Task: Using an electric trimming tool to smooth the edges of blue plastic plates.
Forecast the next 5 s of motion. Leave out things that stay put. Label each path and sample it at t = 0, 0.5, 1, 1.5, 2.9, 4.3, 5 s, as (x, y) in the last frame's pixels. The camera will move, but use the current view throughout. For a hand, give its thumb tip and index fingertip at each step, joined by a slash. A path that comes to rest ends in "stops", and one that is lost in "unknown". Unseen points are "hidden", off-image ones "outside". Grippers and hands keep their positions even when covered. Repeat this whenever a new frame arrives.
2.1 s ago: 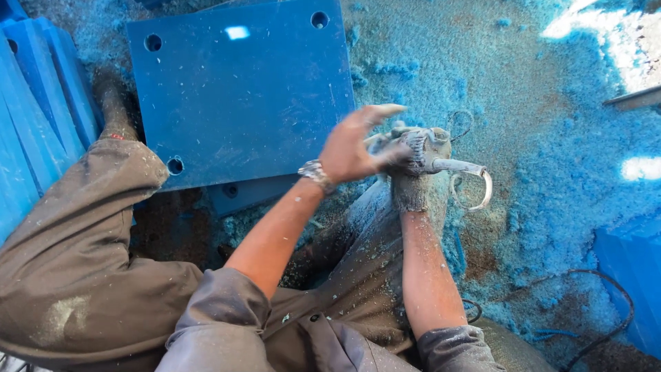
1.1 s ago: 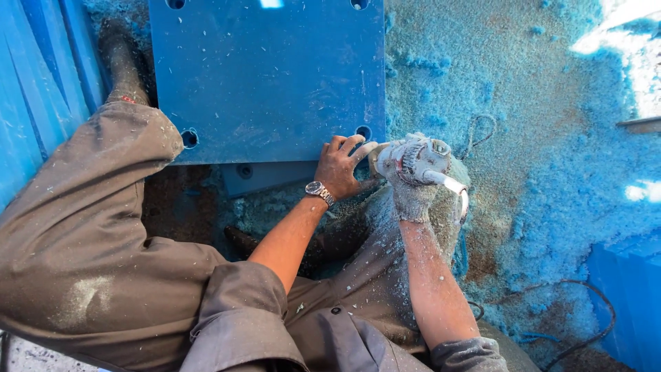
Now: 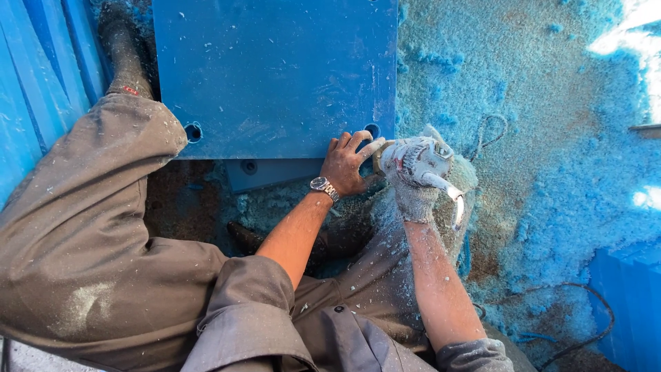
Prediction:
grey corded electric trimmer: (415, 162) (415, 161) (418, 158) (418, 158) (420, 146) (423, 138) (424, 131)
left hand: (377, 179)/(381, 141) (378, 176)/(383, 140) (381, 175)/(383, 138) (377, 175)/(379, 136) (384, 169)/(367, 139) stops
right hand: (403, 161)/(408, 145) (424, 153)/(413, 142) (426, 153)/(415, 141) (420, 155)/(416, 147) (388, 150)/(404, 137) (391, 138)/(409, 124) (391, 131)/(411, 117)

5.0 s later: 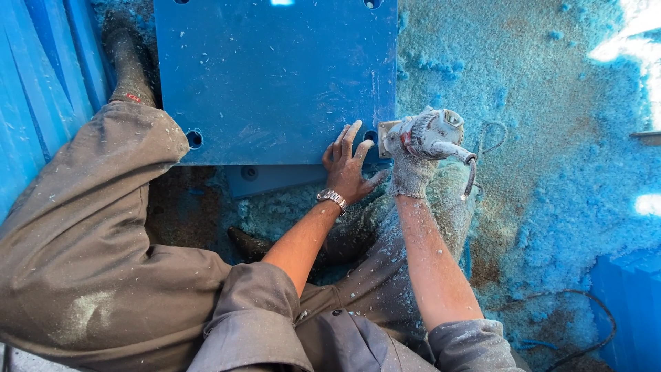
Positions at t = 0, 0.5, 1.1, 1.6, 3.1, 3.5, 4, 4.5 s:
grey corded electric trimmer: (426, 135) (426, 130) (426, 123) (427, 116) (430, 100) (430, 95) (430, 89) (429, 85)
right hand: (392, 136)/(413, 122) (393, 132)/(415, 117) (393, 125)/(411, 111) (394, 119)/(413, 106) (395, 107)/(417, 94) (393, 102)/(417, 88) (394, 95)/(418, 84) (397, 91)/(420, 80)

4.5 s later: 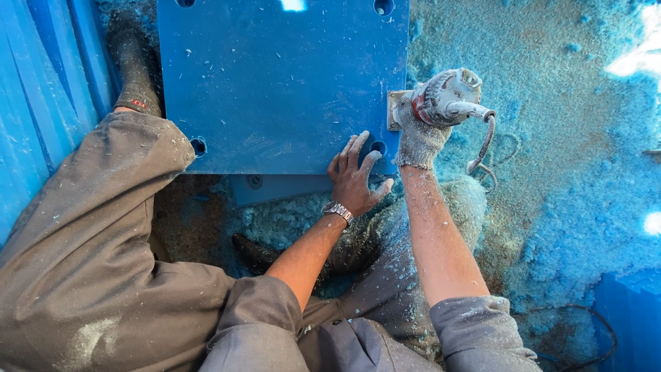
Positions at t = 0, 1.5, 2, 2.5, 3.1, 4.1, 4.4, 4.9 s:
grey corded electric trimmer: (439, 100) (436, 153) (439, 94) (437, 107) (426, 175) (429, 169) (429, 166) (431, 160)
blue plastic plate with four corner holes: (284, 75) (284, 75) (283, 74) (286, 80) (286, 129) (289, 123) stops
left hand: (389, 184)/(379, 157) (380, 182)/(379, 157) (382, 176)/(380, 152) (383, 186)/(382, 161) (377, 196)/(371, 186) (375, 135)/(393, 75) stops
right hand: (406, 105)/(430, 94) (401, 151)/(436, 133) (403, 96)/(428, 84) (402, 115)/(427, 98) (397, 176)/(406, 170) (397, 167)/(405, 160) (395, 166)/(406, 156) (398, 159)/(410, 150)

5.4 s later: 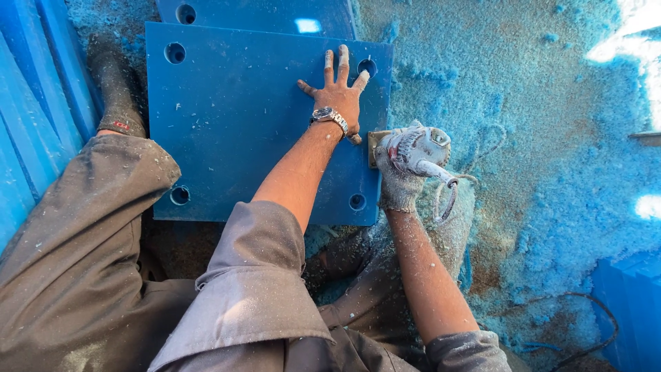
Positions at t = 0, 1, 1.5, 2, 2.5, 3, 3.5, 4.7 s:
grey corded electric trimmer: (413, 150) (415, 142) (415, 137) (416, 132) (417, 126) (418, 120) (419, 114) (423, 101)
right hand: (378, 152)/(396, 138) (379, 142)/(399, 131) (379, 140)/(401, 125) (380, 134)/(404, 117) (381, 129)/(402, 111) (381, 122)/(404, 108) (382, 117)/(406, 101) (386, 106)/(411, 92)

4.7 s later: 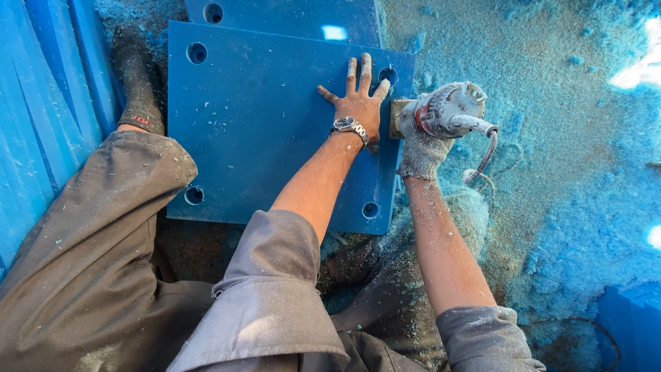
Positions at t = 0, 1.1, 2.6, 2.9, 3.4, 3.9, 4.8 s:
grey corded electric trimmer: (443, 113) (447, 99) (452, 81) (453, 77) (455, 69) (456, 61) (460, 48)
right hand: (405, 116)/(431, 102) (407, 105)/(435, 90) (413, 85)/(441, 75) (413, 82)/(442, 71) (415, 74)/(443, 65) (417, 67)/(446, 58) (420, 55)/(450, 45)

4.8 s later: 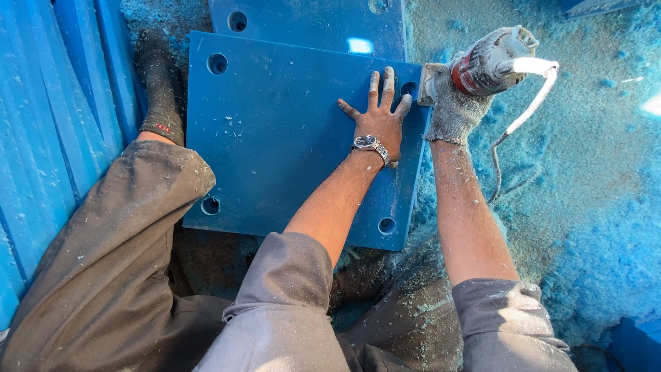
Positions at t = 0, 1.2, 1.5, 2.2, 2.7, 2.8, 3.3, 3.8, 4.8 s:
grey corded electric trimmer: (483, 67) (487, 55) (489, 51) (491, 44) (475, 110) (476, 107) (510, 49) (544, 207) (484, 268)
blue plastic plate with four corner holes: (305, 142) (305, 142) (305, 142) (305, 142) (305, 142) (305, 142) (305, 142) (301, 160) (338, 142)
left hand: (394, 151)/(410, 97) (394, 154)/(411, 99) (395, 158)/(412, 99) (393, 153)/(413, 100) (391, 155)/(412, 98) (391, 159)/(413, 99) (402, 171)/(417, 105) (423, 160)/(418, 112) (360, 262)/(397, 232)
right hand: (441, 72)/(473, 63) (445, 63)/(481, 54) (447, 59)/(485, 50) (450, 55)/(488, 46) (436, 106)/(466, 95) (437, 105)/(467, 94) (468, 49)/(499, 40) (542, 202)/(546, 176) (455, 270)/(488, 241)

